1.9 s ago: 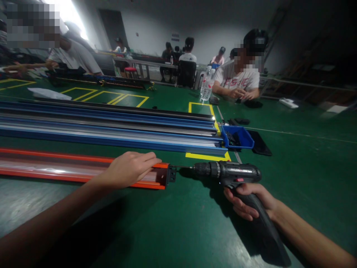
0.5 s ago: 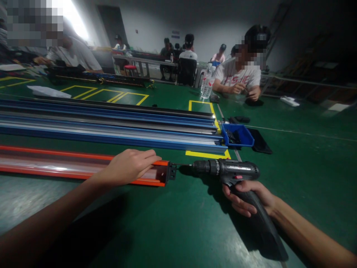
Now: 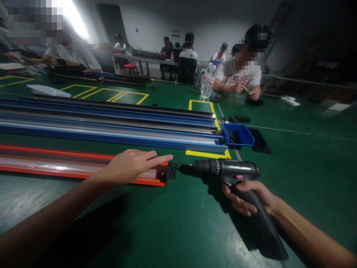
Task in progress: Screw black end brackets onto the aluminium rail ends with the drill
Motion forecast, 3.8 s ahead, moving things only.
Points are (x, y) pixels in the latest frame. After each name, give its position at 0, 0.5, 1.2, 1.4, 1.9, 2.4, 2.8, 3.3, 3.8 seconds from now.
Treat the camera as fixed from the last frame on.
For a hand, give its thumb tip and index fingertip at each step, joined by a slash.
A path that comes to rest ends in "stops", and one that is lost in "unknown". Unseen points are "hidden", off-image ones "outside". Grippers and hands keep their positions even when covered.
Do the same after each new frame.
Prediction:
black cordless drill: (242, 179) (241, 179) (242, 179) (242, 179) (239, 179) (241, 179) (246, 182) (265, 209) (287, 240)
orange-edged aluminium rail: (84, 165) (84, 165) (84, 166) (81, 165) (64, 164) (37, 161) (36, 159) (39, 155) (37, 155)
left hand: (148, 162)/(168, 158) (156, 170)/(166, 167) (153, 168)/(167, 165) (149, 165)/(167, 165) (150, 163)/(170, 159) (153, 159)/(167, 149) (159, 160)/(163, 159) (162, 159)/(162, 159) (115, 153)/(120, 147)

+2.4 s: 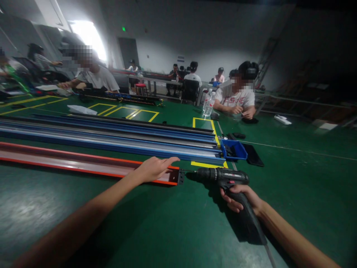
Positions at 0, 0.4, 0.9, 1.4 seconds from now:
black cordless drill: (234, 185) (238, 187) (254, 209) (272, 235)
left hand: (166, 167)/(177, 159) (171, 168)/(173, 168) (173, 168)/(172, 167) (138, 161)/(139, 157)

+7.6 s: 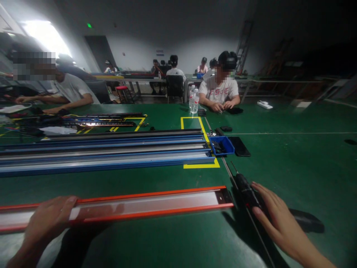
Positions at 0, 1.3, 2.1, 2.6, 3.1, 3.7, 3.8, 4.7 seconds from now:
orange-edged aluminium rail: (112, 209) (114, 217) (117, 220) (122, 223) (128, 223) stops
left hand: (73, 198)/(76, 203) (72, 213)/(79, 213) (70, 212)/(79, 216) unknown
right hand: (254, 208)/(252, 187) (212, 215)/(207, 193) (218, 222)/(211, 199) (219, 225)/(211, 201) (220, 218)/(212, 191) (205, 152)/(203, 151) stops

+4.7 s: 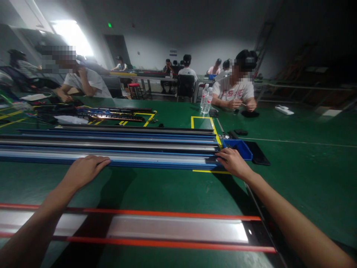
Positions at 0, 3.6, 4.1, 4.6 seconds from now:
left hand: (109, 162)/(109, 160) (103, 168)/(104, 168) stops
right hand: (218, 158)/(215, 156) (231, 173)/(220, 154) unknown

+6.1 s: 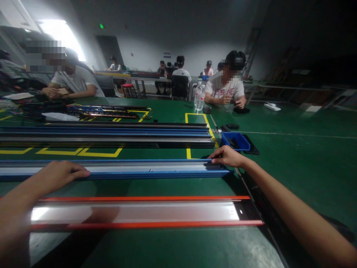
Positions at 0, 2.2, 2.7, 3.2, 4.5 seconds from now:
blue-edged aluminium rail: (114, 170) (122, 188) (122, 190) stops
right hand: (211, 163)/(208, 161) (222, 183)/(217, 179) (223, 184)/(217, 180) (224, 186)/(217, 181) (210, 138)/(207, 138)

